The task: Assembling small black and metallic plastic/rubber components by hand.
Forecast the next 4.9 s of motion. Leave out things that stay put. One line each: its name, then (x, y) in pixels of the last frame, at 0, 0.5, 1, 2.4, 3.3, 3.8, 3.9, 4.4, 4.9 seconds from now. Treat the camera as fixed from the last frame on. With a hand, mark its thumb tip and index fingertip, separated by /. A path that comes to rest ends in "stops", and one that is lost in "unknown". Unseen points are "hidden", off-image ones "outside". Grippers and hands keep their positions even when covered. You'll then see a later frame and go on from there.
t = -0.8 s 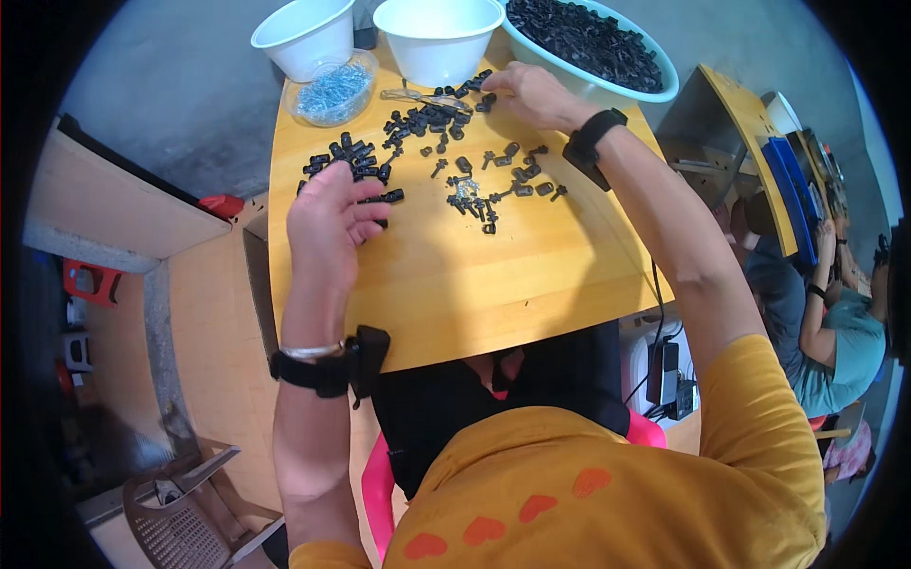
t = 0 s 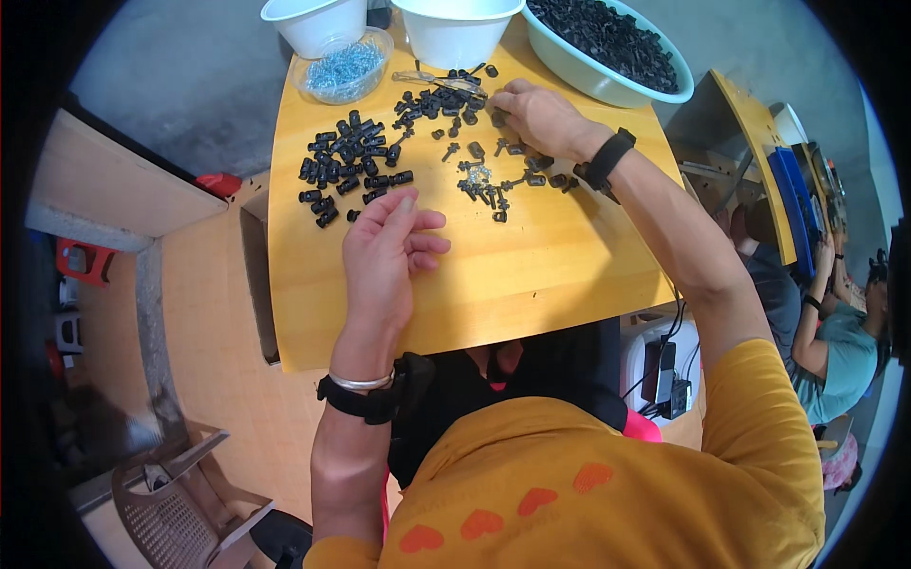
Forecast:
bunch of small silver metal pieces: (478, 176) (478, 176) (473, 168) (511, 70) hidden hidden hidden hidden hidden
left hand: (407, 199)/(416, 193) (417, 215)/(422, 212) (418, 216)/(423, 212) (417, 220)/(424, 214) (413, 228)/(424, 218) (416, 227)/(420, 214) (417, 227)/(421, 215) (423, 233)/(430, 220) (425, 232)/(431, 219)
right hand: (508, 121)/(500, 110) (516, 142)/(509, 137) (476, 172)/(482, 166) (527, 79)/(510, 72) (584, 87)/(584, 90) (581, 101)/(570, 93) (567, 95)/(559, 86) (535, 73)/(535, 75) (566, 85)/(565, 85)

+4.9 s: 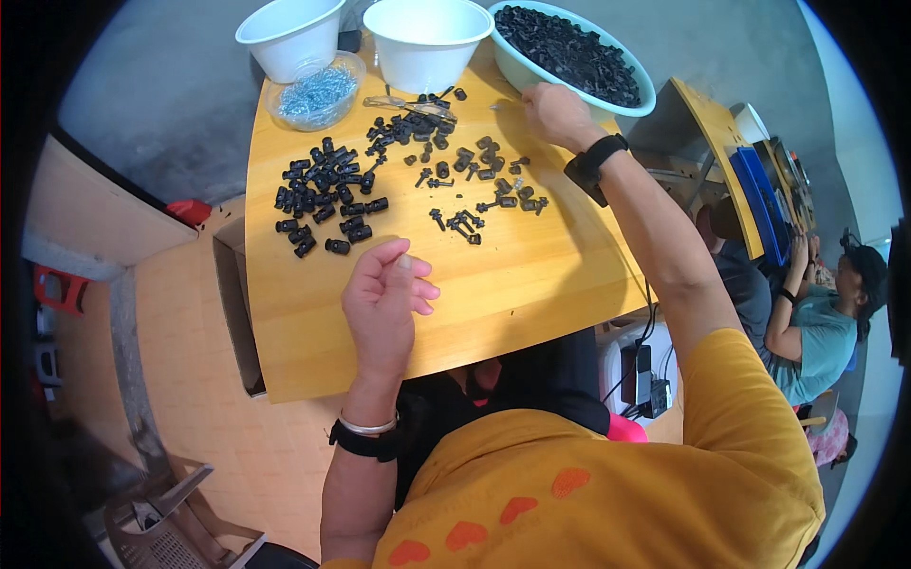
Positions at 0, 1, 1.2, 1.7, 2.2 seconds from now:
right hand: (530, 104)/(529, 104) (498, 89)/(498, 86) (507, 92)/(506, 90) (478, 174)/(483, 172) (626, 134)/(593, 114)

